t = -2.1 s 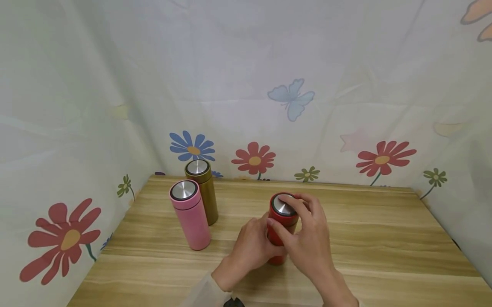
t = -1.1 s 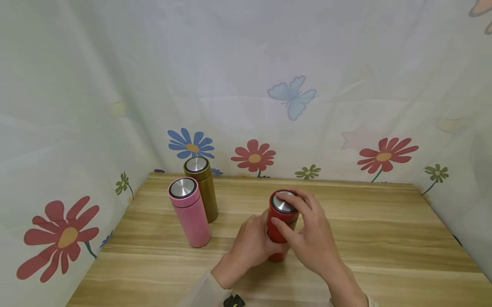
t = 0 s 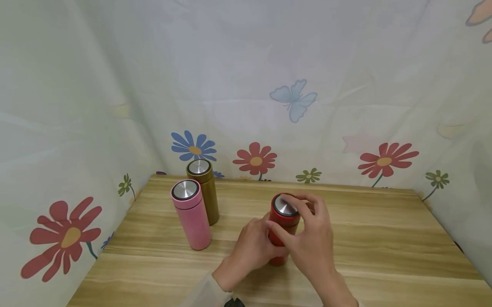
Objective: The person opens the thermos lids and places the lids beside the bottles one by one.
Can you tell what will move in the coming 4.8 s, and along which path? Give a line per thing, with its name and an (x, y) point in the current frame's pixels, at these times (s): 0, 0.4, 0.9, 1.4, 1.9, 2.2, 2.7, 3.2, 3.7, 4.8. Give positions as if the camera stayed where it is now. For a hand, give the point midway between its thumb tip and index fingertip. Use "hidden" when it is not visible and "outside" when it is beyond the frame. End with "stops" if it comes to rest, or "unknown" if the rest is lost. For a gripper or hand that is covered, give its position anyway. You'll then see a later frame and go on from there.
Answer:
red thermos lid with silver top: (286, 209) (290, 217) stops
right hand: (269, 209) (273, 218) stops

